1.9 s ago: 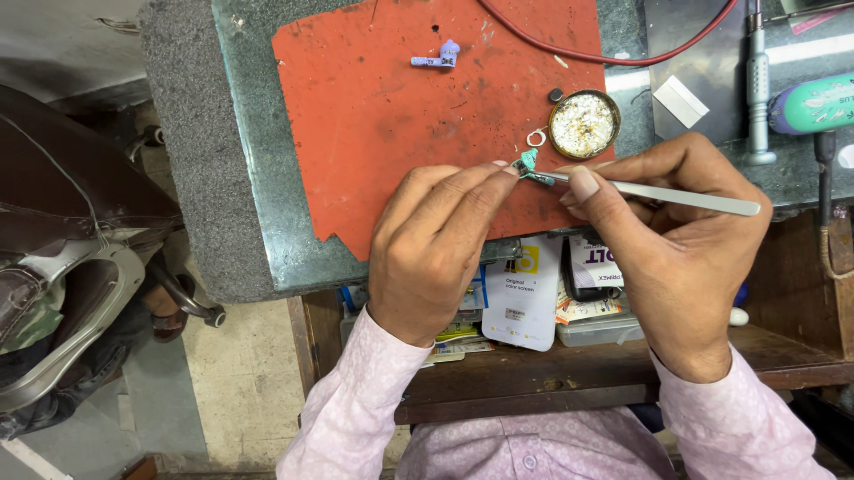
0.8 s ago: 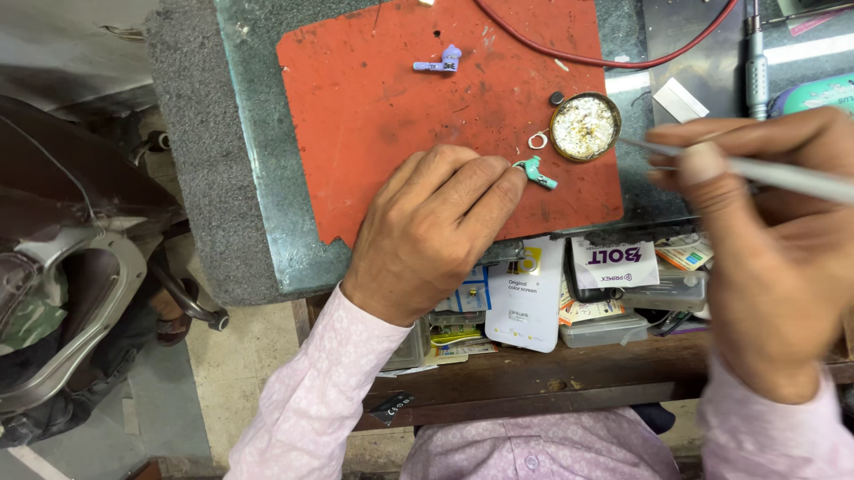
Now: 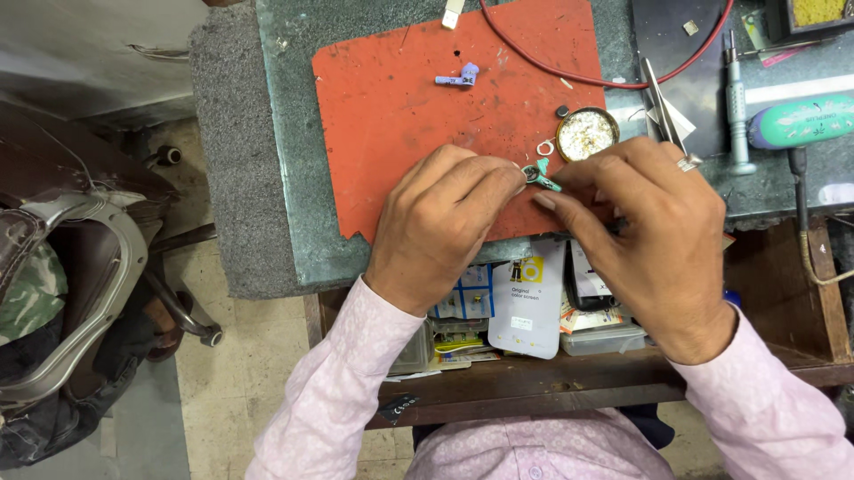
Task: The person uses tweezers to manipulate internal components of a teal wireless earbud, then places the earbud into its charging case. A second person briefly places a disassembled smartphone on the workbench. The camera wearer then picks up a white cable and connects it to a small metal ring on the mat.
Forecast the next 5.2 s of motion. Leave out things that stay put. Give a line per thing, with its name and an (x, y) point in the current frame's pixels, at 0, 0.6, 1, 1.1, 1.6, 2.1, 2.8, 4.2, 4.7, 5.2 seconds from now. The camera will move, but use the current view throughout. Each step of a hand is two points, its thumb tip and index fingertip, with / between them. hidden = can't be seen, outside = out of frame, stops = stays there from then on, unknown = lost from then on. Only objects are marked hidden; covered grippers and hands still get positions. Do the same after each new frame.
teal earbud: (540, 176) (534, 152) (546, 135) (538, 133) (540, 148) (545, 173) (538, 173) (515, 168) (510, 152) (524, 171)
left hand: (504, 195)/(510, 177) (521, 176)/(515, 134) (530, 159)/(536, 121) (523, 156)/(526, 117) (517, 163)/(520, 140) (524, 180)/(531, 161) (517, 175)/(526, 158) (477, 170)/(493, 161) (497, 160)/(495, 131) (492, 172)/(508, 158)
right hand: (543, 196)/(566, 177) (547, 167)/(559, 155) (565, 148)/(586, 137) (564, 141)/(576, 125) (559, 148)/(544, 130) (566, 172)/(558, 154) (558, 173)/(560, 159) (528, 167)/(540, 167) (530, 185)/(536, 154) (537, 187)/(555, 163)

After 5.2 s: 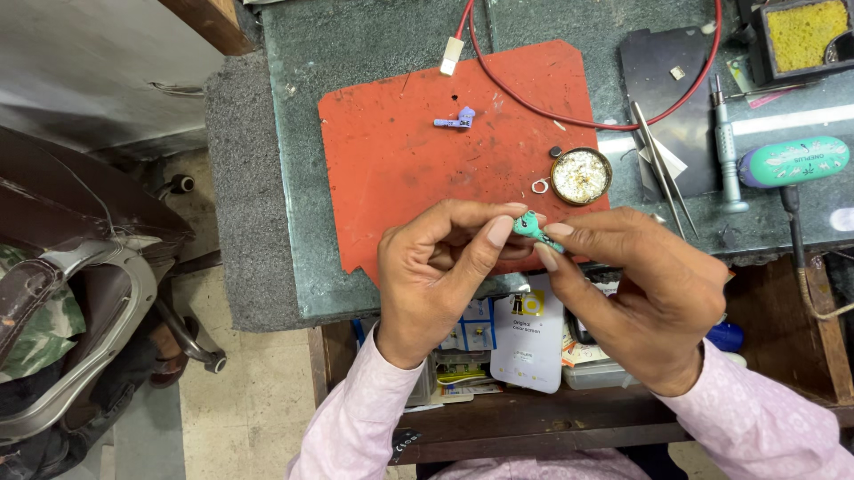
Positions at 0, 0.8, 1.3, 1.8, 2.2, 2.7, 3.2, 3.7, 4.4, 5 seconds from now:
teal earbud: (531, 228) (531, 230) (527, 252) (510, 245) (508, 232) (507, 220) (500, 215) (494, 240) (406, 244) (411, 247)
teal and purple charging case: (794, 161) (794, 161) (794, 161) (794, 161) (794, 161) (794, 161) (794, 161) (771, 168) (717, 248) (522, 207)
beige charging cable: (803, 283) (803, 283) (803, 283) (803, 283) (803, 283) (803, 283) (803, 283) hidden hidden (569, 146)
left hand: (498, 229)/(514, 214) (511, 248)/(517, 219) (504, 257)/(510, 241) (496, 238)/(508, 234) (486, 224)/(505, 216) (508, 236)/(504, 205) (503, 223)/(491, 203) (493, 237)/(489, 214) (410, 240)/(403, 223) (425, 302)/(433, 213)
right hand: (545, 244)/(564, 222) (553, 241)/(570, 224) (551, 249)/(564, 237) (527, 242)/(534, 231) (534, 232)/(536, 222) (534, 236)/(530, 213) (532, 238)/(547, 213) (759, 212)/(806, 163) (667, 395)/(837, 373) (472, 323)/(508, 273)

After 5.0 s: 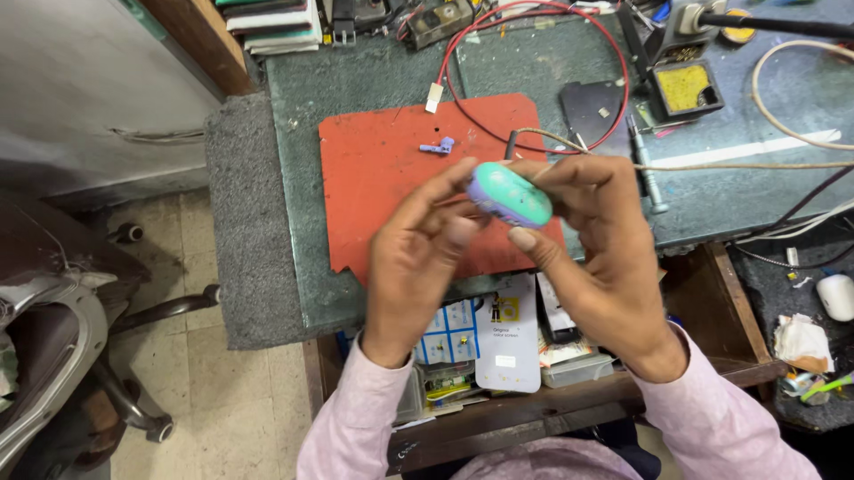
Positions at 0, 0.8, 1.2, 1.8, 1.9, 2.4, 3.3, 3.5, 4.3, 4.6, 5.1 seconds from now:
teal earbud: (442, 201) (452, 199) (452, 199) (450, 199) (448, 200) (521, 230) (497, 201) (497, 201) hidden hidden hidden
teal and purple charging case: (508, 196) (549, 245) (544, 234) (526, 218) (525, 217) (526, 212) (512, 210) (517, 210) (538, 214) (661, 207) (704, 141)
beige charging cable: (547, 135) (612, 164) (609, 158) (585, 146) (585, 146) (585, 146) (585, 146) (585, 146) (621, 140) (768, 176) (802, 122)
left hand: (470, 223)/(467, 163) (546, 257)/(545, 208) (542, 241)/(529, 197) (446, 208)/(451, 179) (446, 208)/(448, 183) (515, 234)/(511, 222) (458, 200)/(465, 184) (458, 205)/(472, 178) (453, 224)/(493, 176) (468, 222)/(500, 181) (480, 188)/(487, 160)
right hand: (508, 236)/(539, 181) (587, 240)/(602, 214) (596, 236)/(607, 209) (561, 220)/(569, 194) (565, 223)/(578, 196) (558, 252)/(565, 225) (525, 215)/(523, 193) (531, 213)/(539, 179) (548, 235)/(571, 200) (649, 219)/(688, 207) (690, 154)/(708, 152)

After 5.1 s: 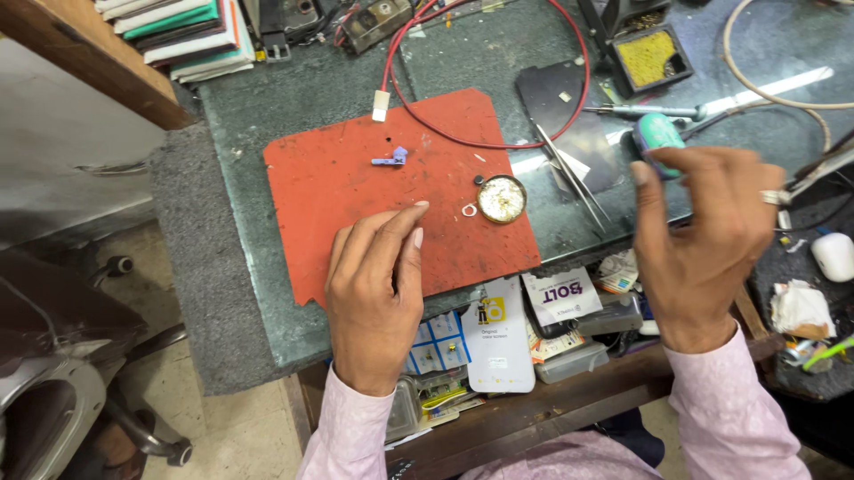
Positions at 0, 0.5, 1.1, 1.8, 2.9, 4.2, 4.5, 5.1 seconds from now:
teal and purple charging case: (659, 141) (687, 127) stops
round flux tin: (500, 199) (522, 185) (511, 108) stops
small black button cell: (478, 180) (478, 180) (478, 193) (478, 210) (461, 199) (471, 250) (470, 231) (468, 216)
left hand: (417, 236)/(420, 205) (460, 192)/(462, 165) (513, 126)/(506, 124) (476, 193)/(481, 168) (474, 205)/(471, 178) (478, 274)/(478, 249) (469, 248)/(470, 229) (460, 224)/(460, 204)
right hand: (637, 170)/(655, 167) (523, 192)/(541, 124) (580, 75)/(583, 9) (555, 178)/(549, 149) outside unknown

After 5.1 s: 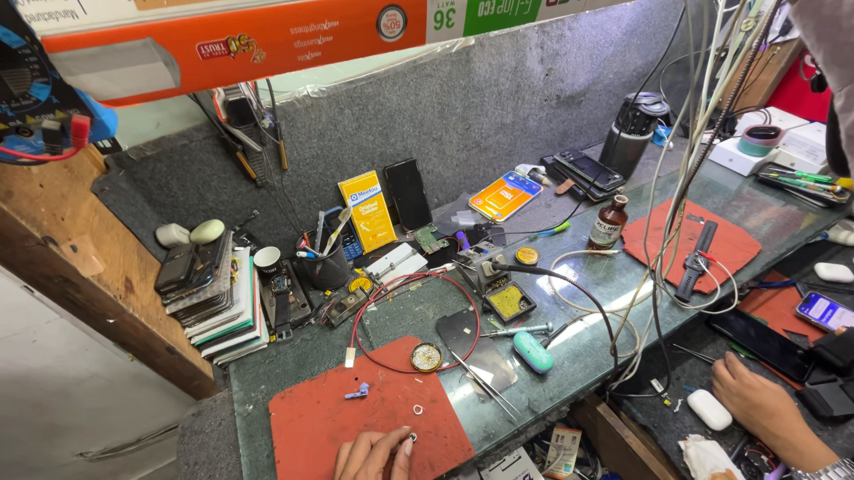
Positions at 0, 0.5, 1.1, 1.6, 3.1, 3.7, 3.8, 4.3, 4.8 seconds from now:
small black button cell: (412, 436) (425, 420) stops
white lead with red probe: hidden hidden hidden hidden hidden hidden (625, 424) (493, 478) (445, 476)
white lead with dark probe: hidden hidden hidden hidden hidden hidden (649, 416) (540, 449) (454, 466)
left hand: (405, 443)/(404, 427) (405, 452)/(405, 437) (411, 430)/(411, 420) (418, 425)/(418, 413) (417, 420)/(416, 405) (410, 423)/(408, 412) (433, 440)/(430, 429) outside outside
right hand: (724, 375)/(712, 358) (749, 264)/(761, 270) (702, 236)/(707, 231) (695, 230)/(709, 230) (692, 226)/(689, 222) (731, 407)/(726, 400) (710, 451)/(705, 441) outside outside/(463, 474)

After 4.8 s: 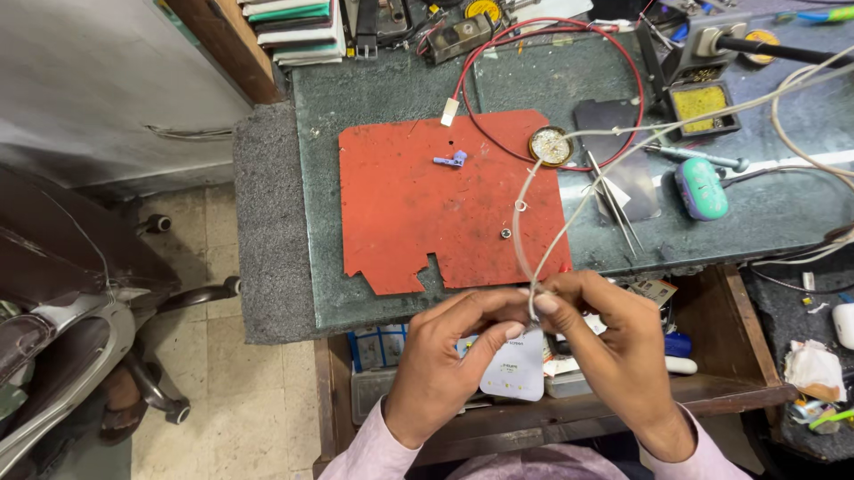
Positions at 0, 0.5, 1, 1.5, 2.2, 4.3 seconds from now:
white lead with red probe: (526, 291) (539, 268) (487, 206) (499, 196) (498, 192) (491, 207)
white lead with dark probe: (536, 283) (570, 258) (552, 270) (563, 224) (529, 198) (545, 211)
left hand: (516, 325)/(523, 301) (543, 291)/(529, 256) (489, 216)/(484, 208) (495, 199)/(490, 191) stops
right hand: (543, 303)/(543, 294) (561, 262)/(558, 266) (556, 281)/(578, 267) (560, 234)/(556, 225) (527, 201)/(527, 188) (536, 208)/(538, 203)

